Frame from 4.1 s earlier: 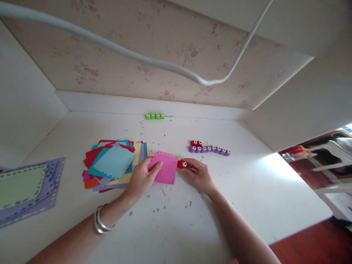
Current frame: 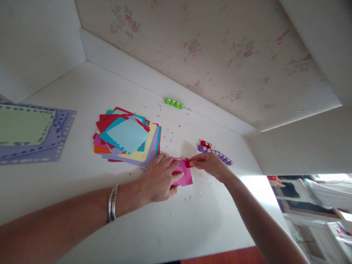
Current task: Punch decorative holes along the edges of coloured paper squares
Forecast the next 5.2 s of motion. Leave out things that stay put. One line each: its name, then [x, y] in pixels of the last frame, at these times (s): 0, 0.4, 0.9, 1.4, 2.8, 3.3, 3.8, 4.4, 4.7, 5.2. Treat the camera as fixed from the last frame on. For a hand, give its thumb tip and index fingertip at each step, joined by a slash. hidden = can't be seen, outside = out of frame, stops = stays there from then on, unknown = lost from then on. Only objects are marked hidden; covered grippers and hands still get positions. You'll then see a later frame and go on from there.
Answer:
pink paper square: [183, 172] [183, 172] [184, 173] [185, 173] [174, 174] [174, 175] [179, 179] [182, 165] stops
small red craft punch: [188, 163] [188, 163] [187, 162] [188, 162] [190, 159] [195, 155] [200, 160] [202, 162] stops
left hand: [181, 187]/[183, 174] [183, 188]/[184, 174] [182, 188]/[186, 174] [182, 187]/[186, 174] [180, 162]/[180, 159] [178, 162]/[179, 160] [177, 172]/[179, 170] [180, 176]/[183, 167] [180, 179]/[182, 164] [176, 174]/[183, 165]
right hand: [191, 164]/[188, 163] [191, 163]/[189, 164] [191, 163]/[189, 163] [195, 164]/[191, 162] [198, 163]/[194, 156] [206, 155]/[199, 154] [207, 163]/[204, 157] [213, 157]/[206, 152] [194, 124]/[189, 122] [187, 113]/[182, 108]

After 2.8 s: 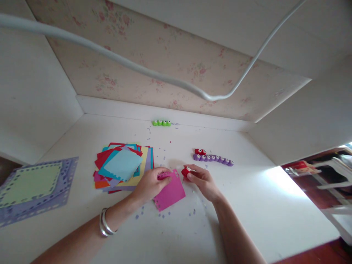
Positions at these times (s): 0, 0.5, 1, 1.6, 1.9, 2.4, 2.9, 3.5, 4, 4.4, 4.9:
pink paper square: [169, 191] [169, 192] [175, 194] [176, 180] [175, 179] [174, 178] [172, 173] [180, 179] [178, 185] [174, 187] [174, 192]
small red craft punch: [186, 172] [190, 166] [199, 169] stops
small green craft punch: [168, 123] [168, 123] [168, 123] [168, 123] [168, 123] [171, 127] [184, 152] [190, 175] stops
left hand: [172, 177]/[173, 174] [171, 177]/[172, 175] [172, 188]/[174, 185] [176, 191]/[178, 181] [177, 194]/[177, 179] [172, 190]/[178, 180] [160, 187]/[178, 174] [175, 189]/[181, 179] [174, 186]/[174, 173] [168, 185]/[170, 168] [167, 188]/[169, 177]
right hand: [188, 174]/[185, 167] [195, 164]/[190, 164] [202, 171]/[198, 165] [202, 164]/[195, 161] [179, 138]/[175, 137] [174, 129]/[169, 126] [183, 155]/[183, 148] [192, 179]/[189, 172] stops

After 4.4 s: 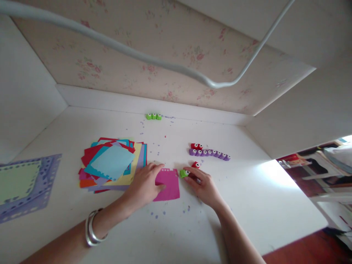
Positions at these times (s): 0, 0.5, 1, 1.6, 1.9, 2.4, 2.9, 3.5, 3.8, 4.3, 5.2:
left hand: [161, 182]/[164, 165] [161, 185]/[163, 174] [169, 174]/[170, 174] [167, 176]/[170, 175] [166, 176]/[169, 174] stops

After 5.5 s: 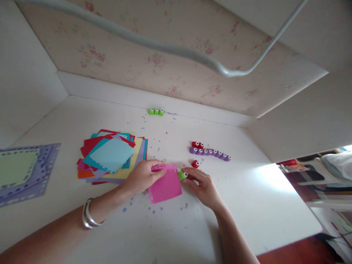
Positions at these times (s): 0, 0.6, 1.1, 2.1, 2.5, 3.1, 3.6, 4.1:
small green craft punch: [182, 175] [182, 176] [181, 177] [175, 179] stops
left hand: [167, 170]/[168, 169] [166, 171]/[168, 168] [167, 171]/[168, 169] [170, 207]/[172, 194] stops
right hand: [184, 180]/[182, 172] [184, 181]/[181, 173] [183, 182]/[179, 174] [179, 180]/[176, 177] [177, 178]/[175, 177] [176, 179]/[175, 178] [176, 178]/[177, 181] [177, 179]/[179, 180]

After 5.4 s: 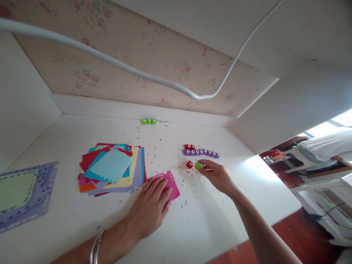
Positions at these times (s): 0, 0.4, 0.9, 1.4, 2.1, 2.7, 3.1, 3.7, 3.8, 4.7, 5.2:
pink paper square: [169, 186] [170, 185] [170, 184] [170, 185] [170, 185] [170, 184] [170, 184] [170, 184] [169, 185] [164, 190] [161, 184]
small red craft punch: [190, 165] [190, 165] [190, 165] [190, 164] [197, 145] stops
small green craft punch: [198, 166] [200, 143] [202, 146] [202, 147] [202, 147] [201, 146] [202, 146] hidden hidden [201, 147] [201, 147]
small green craft punch: [153, 122] [153, 122] [153, 122] [153, 122] [153, 122] [153, 122] [153, 122] [153, 122] [154, 122] [180, 174] [177, 176]
left hand: [170, 201]/[172, 189] [171, 201]/[173, 189] [171, 200]/[173, 188] [171, 200]/[172, 189] [171, 200]/[173, 188] [171, 200]/[173, 189] [171, 200]/[173, 189] [170, 200]/[172, 188] [170, 200]/[171, 188] [163, 184]/[163, 171] [162, 175]/[160, 170]
right hand: [200, 168]/[197, 162] [202, 145]/[198, 142] [204, 144]/[200, 144] [192, 164]/[189, 168] [201, 143]/[198, 144] [204, 141]/[200, 143] [202, 143]/[199, 145] [162, 126]/[156, 120] [159, 125]/[153, 119] [182, 177]/[179, 171] [181, 179]/[178, 172]

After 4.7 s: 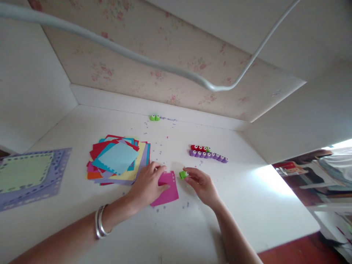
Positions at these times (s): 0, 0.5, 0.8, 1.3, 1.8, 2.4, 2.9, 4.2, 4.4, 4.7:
small green craft punch: [184, 175] [182, 175] [179, 175] [179, 176] [178, 176] [175, 179] [174, 180] stops
left hand: [166, 182]/[167, 169] [166, 173]/[165, 168] [166, 174]/[165, 170] [165, 175]/[165, 172] [165, 175]/[165, 171] [168, 183]/[170, 175] [175, 209]/[177, 191] [175, 214]/[176, 193] stops
right hand: [186, 178]/[184, 171] [185, 179]/[182, 172] [181, 180]/[179, 173] [181, 180]/[179, 173] [181, 181]/[179, 174] [181, 180]/[177, 175] [180, 178]/[177, 179] stops

